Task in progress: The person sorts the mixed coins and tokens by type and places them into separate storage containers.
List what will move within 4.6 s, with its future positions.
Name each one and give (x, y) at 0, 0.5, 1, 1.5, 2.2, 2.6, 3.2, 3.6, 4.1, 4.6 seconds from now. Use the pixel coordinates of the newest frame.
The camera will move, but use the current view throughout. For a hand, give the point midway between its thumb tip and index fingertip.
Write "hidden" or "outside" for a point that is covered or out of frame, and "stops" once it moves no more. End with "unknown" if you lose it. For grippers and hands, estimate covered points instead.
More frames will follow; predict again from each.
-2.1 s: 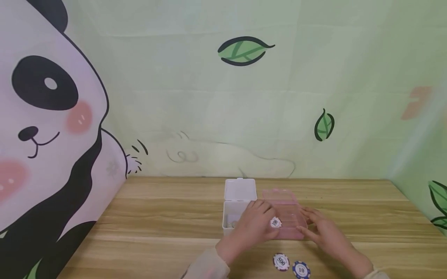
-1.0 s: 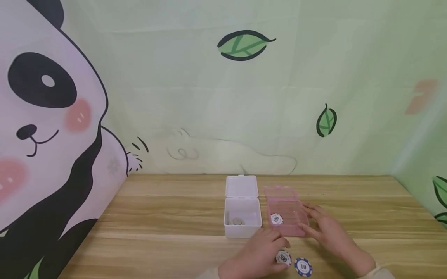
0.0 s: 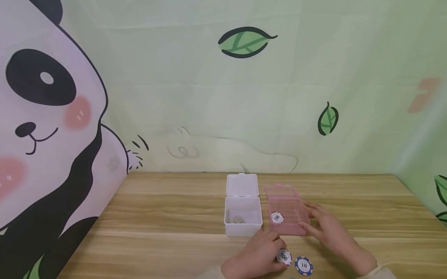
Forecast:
white poker chip marked 100: (284, 257) (284, 258) (285, 258) (285, 256) (286, 245) (285, 233) (283, 219) (284, 214) (287, 212) (289, 210)
left hand: (278, 250) (278, 250) (278, 250) (279, 247) (280, 236) (278, 226) (277, 213) (276, 208) (279, 206) (281, 205)

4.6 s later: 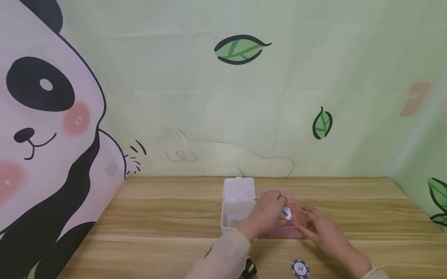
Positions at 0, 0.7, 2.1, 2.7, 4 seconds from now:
left hand: (278, 207) (280, 209) (283, 209) (278, 221) (268, 258)

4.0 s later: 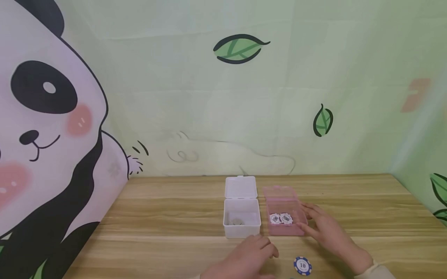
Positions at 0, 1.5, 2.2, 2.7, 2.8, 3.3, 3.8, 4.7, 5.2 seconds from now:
red poker chip marked 5: hidden hidden hidden hidden hidden (275, 277) (277, 272) (278, 247) (277, 232)
left hand: (270, 255) (268, 271) (269, 273) (270, 272) (270, 272) (269, 267) (267, 258) (270, 239) (269, 225)

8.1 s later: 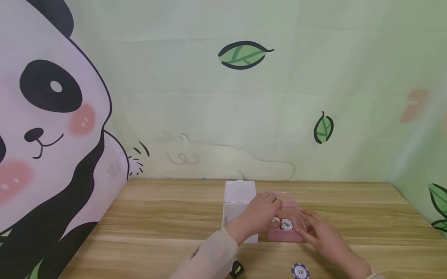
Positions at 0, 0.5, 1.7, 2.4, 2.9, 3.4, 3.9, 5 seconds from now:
left hand: (272, 210) (276, 218) (274, 246) (280, 263) (287, 271) (286, 277) (284, 276) (282, 273)

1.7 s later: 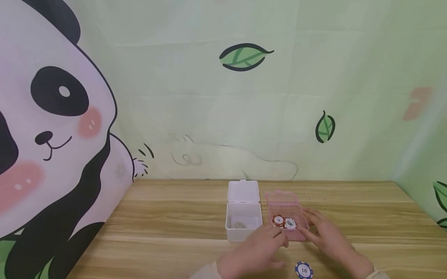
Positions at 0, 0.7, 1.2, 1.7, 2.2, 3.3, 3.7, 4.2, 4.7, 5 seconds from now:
green poker chip marked 20: hidden hidden hidden hidden hidden outside outside outside (289, 268) (287, 258)
left hand: (277, 245) (283, 262) (290, 270) (289, 276) (287, 275) (286, 271) (284, 268) (283, 268) (281, 257) (280, 248)

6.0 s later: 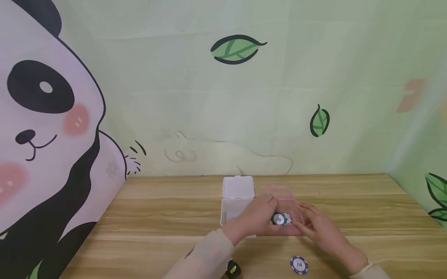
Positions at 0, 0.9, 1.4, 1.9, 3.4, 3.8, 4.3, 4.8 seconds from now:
green poker chip marked 20: (279, 219) (277, 210) (276, 212) (274, 214) hidden (273, 214) stops
left hand: (274, 214) (270, 205) (270, 206) (270, 206) (283, 224) (288, 235) (292, 245) (294, 254)

